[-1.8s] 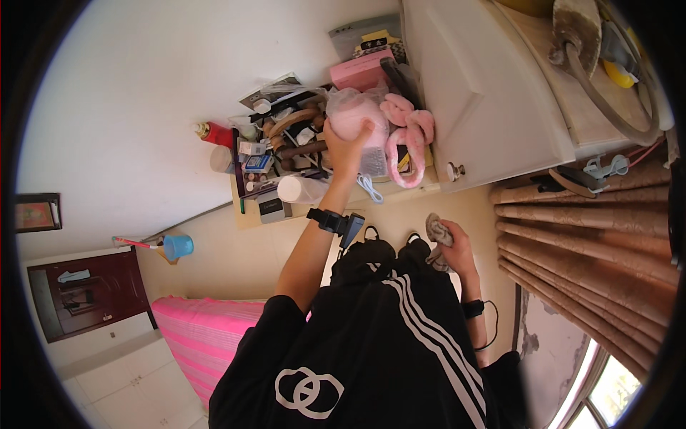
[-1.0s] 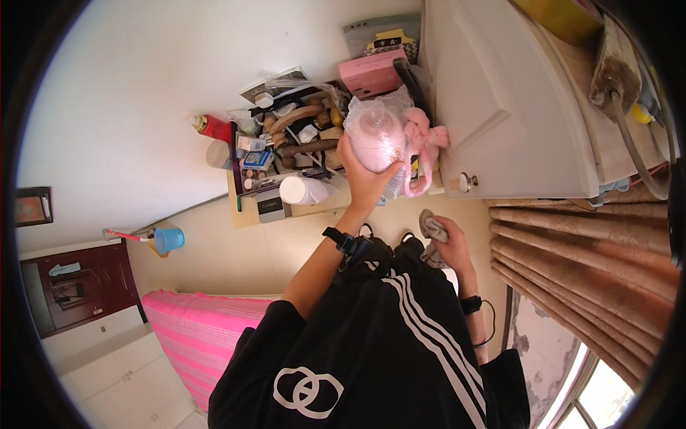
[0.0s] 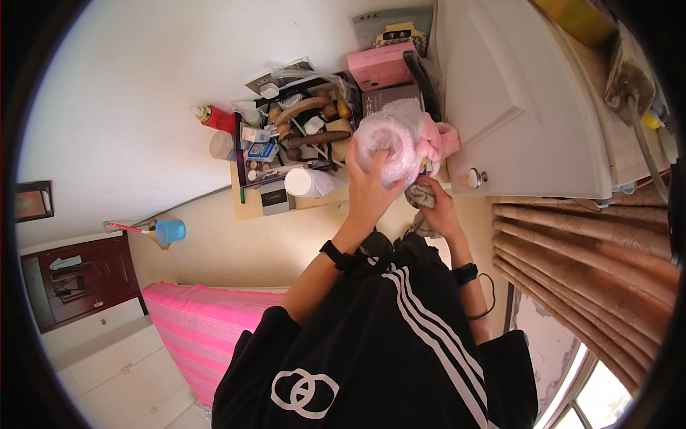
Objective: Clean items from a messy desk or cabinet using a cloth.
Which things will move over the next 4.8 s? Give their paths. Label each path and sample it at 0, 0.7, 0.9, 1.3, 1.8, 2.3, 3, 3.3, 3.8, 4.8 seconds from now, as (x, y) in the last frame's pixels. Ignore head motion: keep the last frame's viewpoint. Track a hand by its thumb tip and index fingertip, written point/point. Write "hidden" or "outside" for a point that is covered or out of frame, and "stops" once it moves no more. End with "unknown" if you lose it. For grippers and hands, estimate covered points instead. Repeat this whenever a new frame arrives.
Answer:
pink lamp in bubble wrap: (387, 145) (368, 157) (359, 159) (357, 162) (341, 172) (331, 199) (313, 183) (306, 176) (292, 163) (303, 191)
gray cleaning cloth: (421, 204) (422, 202) (425, 197) (427, 207) (427, 199) (428, 226) (430, 252) (427, 253) (421, 248) (420, 195)
left hand: (402, 178)/(385, 151) (385, 187)/(348, 167) (377, 194)/(331, 170) (353, 191)/(318, 162) (316, 196)/(325, 173) (302, 221)/(317, 200) unknown
right hand: (423, 205)/(422, 178) (421, 201)/(424, 174) (423, 198)/(429, 169) (422, 197)/(430, 163) (427, 197)/(434, 166) (426, 223)/(418, 192) (434, 269)/(424, 252) (430, 266)/(418, 248) (417, 257)/(402, 231) (419, 190)/(436, 155)

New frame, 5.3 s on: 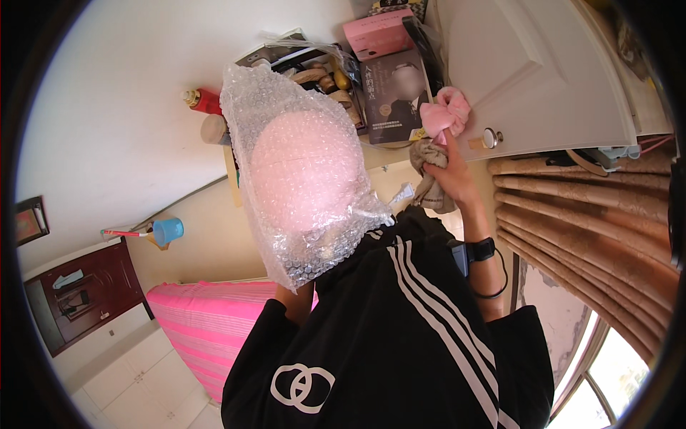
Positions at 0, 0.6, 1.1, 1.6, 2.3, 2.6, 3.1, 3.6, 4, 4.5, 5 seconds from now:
pink lamp in bubble wrap: (304, 172) (307, 175) (310, 180) (308, 178) (357, 131) (379, 112) (397, 93) (400, 81) (403, 66) stops
gray cleaning cloth: (430, 169) (427, 169) (415, 153) (437, 153) (467, 177) (465, 177) (464, 177) (449, 170) (438, 168) (443, 174) (388, 131)
gray paperback book with portrait: (396, 97) (396, 97) (395, 91) (400, 86) (455, 78) (453, 79) (449, 84) (404, 98) (371, 98) (342, 102) (365, 120)
left hand: (317, 219)/(303, 198) (317, 221)/(304, 200) (318, 220)/(306, 200) (317, 210)/(314, 189) unknown
right hand: (426, 167)/(441, 130) (424, 161)/(427, 133) (420, 146)/(417, 115) (457, 145)/(444, 117) (490, 143)/(468, 130) (484, 140)/(463, 129) (472, 154)/(463, 131) (459, 155)/(452, 127) (448, 159)/(431, 130) (452, 168)/(448, 134) (404, 141)/(387, 107)

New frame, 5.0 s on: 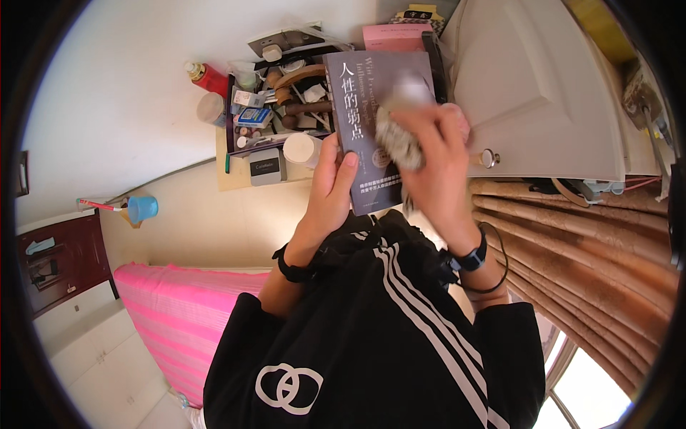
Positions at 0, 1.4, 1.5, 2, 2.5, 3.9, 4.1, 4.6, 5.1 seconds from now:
gray cleaning cloth: (398, 137) (453, 204) (457, 202) (454, 234) (439, 235) (446, 236) (450, 240) (434, 240) (426, 241)
gray paperback book with portrait: (375, 123) (329, 116) (363, 130) (411, 174) (416, 170) (388, 162) (392, 164) (409, 167) (411, 165)
left hand: (351, 155)/(355, 133) (271, 146)/(280, 123) (296, 152)/(302, 128) (363, 157)/(382, 153) (395, 200)/(384, 145) (329, 178)/(348, 151) (338, 184)/(353, 155) (383, 210)/(384, 173) (405, 222)/(401, 165)
right hand: (409, 149)/(403, 114) (452, 197)/(437, 156) (491, 167)/(446, 143) (456, 183)/(437, 173) (440, 186)/(427, 176) (454, 189)/(432, 178) (461, 191)/(435, 178) (434, 192)/(423, 183) (425, 193)/(416, 186)

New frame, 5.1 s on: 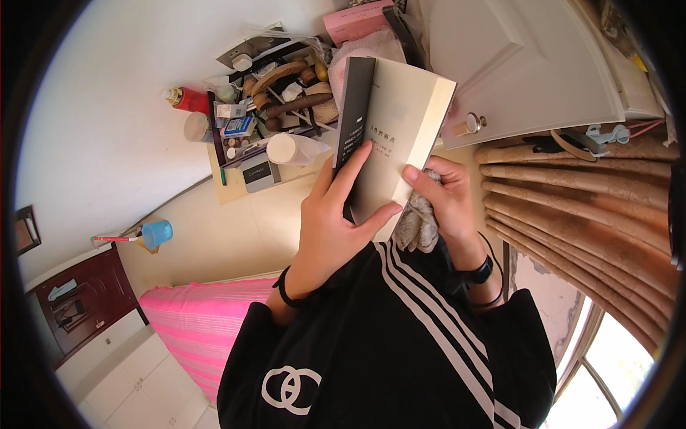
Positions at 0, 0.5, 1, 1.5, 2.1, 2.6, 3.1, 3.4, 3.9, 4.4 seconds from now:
gray cleaning cloth: (417, 221) (419, 221) (457, 218) (461, 220) (462, 226) (437, 223) (458, 221) (455, 224) (443, 221) (466, 217)
gray paperback book with portrait: (386, 145) (379, 145) (359, 147) (366, 150) (377, 150) (392, 140) (378, 139) (380, 145) (378, 133) (377, 135)
left hand: (390, 204)/(373, 146) (370, 206)/(358, 151) (279, 171)/(286, 168) (277, 175)/(274, 152) (291, 179)/(308, 163) (390, 206)/(364, 153) (307, 171)/(281, 134) (319, 187)/(330, 167) (314, 182)/(284, 136) (304, 175)/(276, 124)
right hand: (406, 171)/(397, 166) (409, 171)/(398, 165) (456, 173)/(434, 164) (466, 180)/(437, 163) (464, 176)/(443, 163) (435, 172)/(427, 161) (462, 172)/(441, 161) (463, 174)/(439, 163) (447, 168)/(431, 157) (473, 171)/(451, 155)

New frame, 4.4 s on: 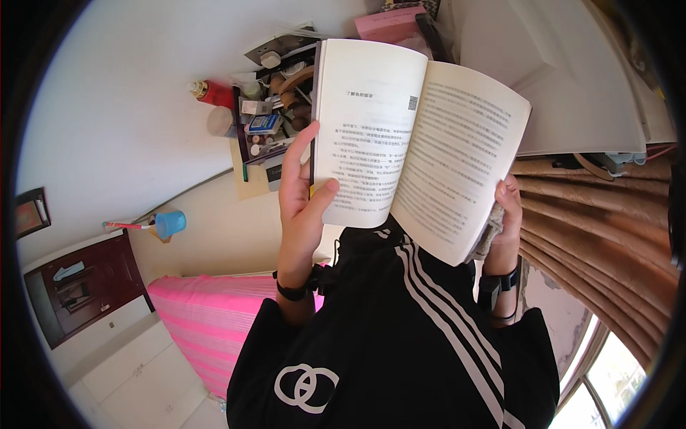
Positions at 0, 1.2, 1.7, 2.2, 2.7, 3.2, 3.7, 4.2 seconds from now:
gray cleaning cloth: (490, 231) (457, 232) (472, 241) (401, 293) (309, 323) (243, 258) (210, 223) (187, 230)
gray paperback book with portrait: (411, 145) (417, 145) (380, 168) (320, 243) (264, 291) (199, 253) (177, 202) (184, 178)
left hand: (335, 180)/(309, 126) (381, 191)/(373, 162) (330, 212)/(370, 197) (298, 273)/(316, 255) (258, 305)/(273, 286) (204, 277)/(216, 261) (175, 228)/(189, 214) (174, 196)/(188, 191)
right hand: (500, 186)/(479, 168) (474, 173)/(453, 162) (470, 204)/(454, 191) (388, 281)/(383, 267) (296, 311)/(291, 304) (227, 246)/(227, 240) (200, 201)/(204, 197) (187, 208)/(192, 204)

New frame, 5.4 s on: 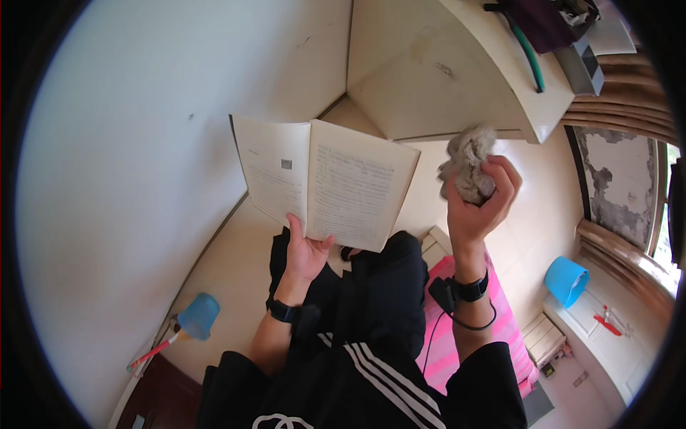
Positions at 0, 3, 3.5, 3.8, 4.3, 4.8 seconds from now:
gray cleaning cloth: (468, 163) hidden (389, 65) (389, 78) (389, 95) (370, 62)
gray paperback book with portrait: (316, 180) hidden (341, 167) (342, 167) (342, 167) (333, 169)

